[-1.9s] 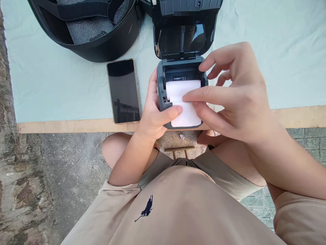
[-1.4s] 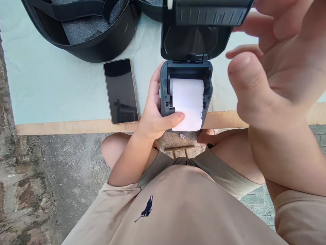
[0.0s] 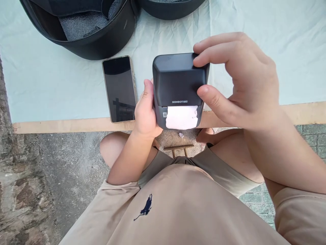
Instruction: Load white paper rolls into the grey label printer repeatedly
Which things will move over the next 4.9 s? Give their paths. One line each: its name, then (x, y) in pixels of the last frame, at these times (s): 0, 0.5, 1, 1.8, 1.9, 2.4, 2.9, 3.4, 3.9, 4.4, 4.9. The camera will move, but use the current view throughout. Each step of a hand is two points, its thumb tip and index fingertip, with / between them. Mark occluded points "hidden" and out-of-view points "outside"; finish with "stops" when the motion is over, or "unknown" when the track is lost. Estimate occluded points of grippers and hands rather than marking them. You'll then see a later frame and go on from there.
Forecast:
grey label printer: (180, 90) (179, 90) (184, 91) (181, 92) (180, 92) (175, 89) (177, 88) (171, 86) stops
thin white paper roll with wide black core: (182, 116) (179, 118) (185, 90) (184, 91) (184, 90) (268, 31) (248, 59) (256, 51) stops
thick white paper roll with narrow core: hidden (205, 94) (205, 94) (205, 94) (205, 94) (205, 94) (205, 94) (201, 95) (210, 82) (217, 72) (215, 80)
left hand: (135, 78)/(173, 73) (135, 83)/(167, 83) (147, 78)/(174, 82) (155, 84)/(173, 85) (155, 84)/(174, 83) (147, 76)/(171, 77) (148, 74)/(174, 71) (142, 74)/(167, 69) (140, 74)/(165, 67) (142, 74)/(165, 71) (138, 75)/(166, 71)
right hand: (203, 89)/(193, 69) (192, 112)/(191, 67) unknown

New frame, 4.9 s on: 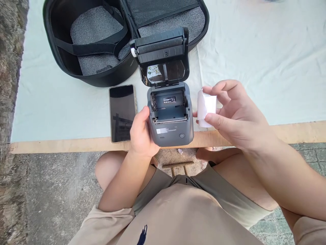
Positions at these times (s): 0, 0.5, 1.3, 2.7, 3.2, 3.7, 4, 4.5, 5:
thick white paper roll with narrow core: (207, 109) (209, 108) (204, 110) (191, 121) (190, 122) (200, 118) (198, 136) (197, 136) (203, 129)
left hand: (142, 104)/(165, 101) (164, 107)/(166, 96) (162, 108)/(161, 108) (186, 132)/(187, 134) (186, 128)/(187, 125) (197, 129)/(190, 120) (213, 131)/(203, 113) (200, 156)/(196, 114) (226, 158)/(202, 102)
right hand: (206, 117)/(212, 95) (205, 112)/(206, 91) (202, 115)/(201, 97) (192, 131)/(186, 113) (186, 148)/(182, 109) (194, 132)/(193, 92) (192, 148)/(189, 103) (202, 165)/(193, 124) (200, 151)/(202, 113)

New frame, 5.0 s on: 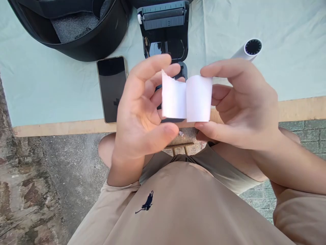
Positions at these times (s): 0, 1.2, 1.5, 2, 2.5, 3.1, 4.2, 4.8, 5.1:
grey label printer: (170, 87) (170, 87) (170, 87) (170, 87) (170, 87) (170, 87) (168, 81) (180, 88) (178, 87)
thick white paper roll with narrow core: (199, 99) (199, 100) (199, 91) (178, 93) (176, 88) (197, 67) (198, 53) (188, 70) (190, 63)
left hand: (223, 129)/(199, 61) (168, 105)/(162, 78) (179, 101)/(171, 73) (195, 115)/(176, 82) (177, 108)/(176, 73) (143, 82)/(145, 82) (158, 74)/(163, 68) (173, 82)/(171, 71) (170, 81)/(171, 70)
right hand: (196, 127)/(199, 78) (195, 118)/(189, 80) (194, 110)/(199, 95) (182, 131)/(162, 93) (189, 126)/(183, 85) (198, 88)/(209, 71) (197, 79)/(211, 60) (195, 79)/(196, 70) (192, 81)/(197, 64)

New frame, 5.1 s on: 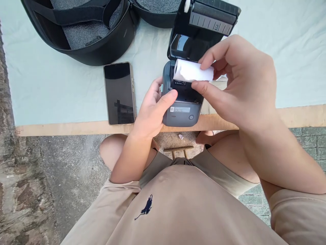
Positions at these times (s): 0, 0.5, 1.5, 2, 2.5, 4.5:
grey label printer: (183, 94) (183, 94) (177, 90) (187, 95) (183, 92) (182, 97)
thick white paper roll with narrow core: (194, 71) (183, 84) (179, 91) (187, 99) (182, 112) (184, 97)
left hand: (175, 87)/(175, 77) (176, 90)/(176, 78) (178, 96)/(169, 77) (187, 113)/(179, 76) (187, 112)/(161, 62) (165, 84)/(181, 84)
right hand: (195, 88)/(200, 73) (195, 85)/(192, 86) (186, 100)/(190, 84) unknown

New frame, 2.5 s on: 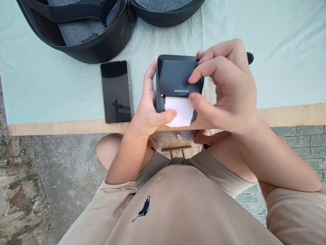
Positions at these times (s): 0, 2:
thick white paper roll with narrow core: (179, 110) (181, 96)
left hand: (183, 110)/(158, 61) (161, 82)/(178, 82)
right hand: (192, 98)/(192, 85) (226, 60)/(240, 47)

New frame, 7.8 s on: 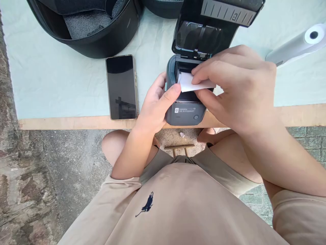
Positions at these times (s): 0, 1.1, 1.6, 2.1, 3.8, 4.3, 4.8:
grey label printer: (187, 91) (180, 85) (182, 85) (185, 88) (187, 90) (187, 90) (191, 89)
thin white paper roll with wide black core: (193, 81) (181, 85) (184, 87) (186, 91) (187, 115) (184, 115) (191, 88)
left hand: (178, 79)/(182, 72) (175, 96)/(172, 68) (178, 104)/(171, 58) (181, 107)/(170, 59) (149, 76)/(178, 75) (152, 75)/(178, 76) (171, 72)/(186, 69)
right hand: (203, 82)/(196, 86) (188, 101)/(201, 56) (188, 103)/(202, 52) unknown

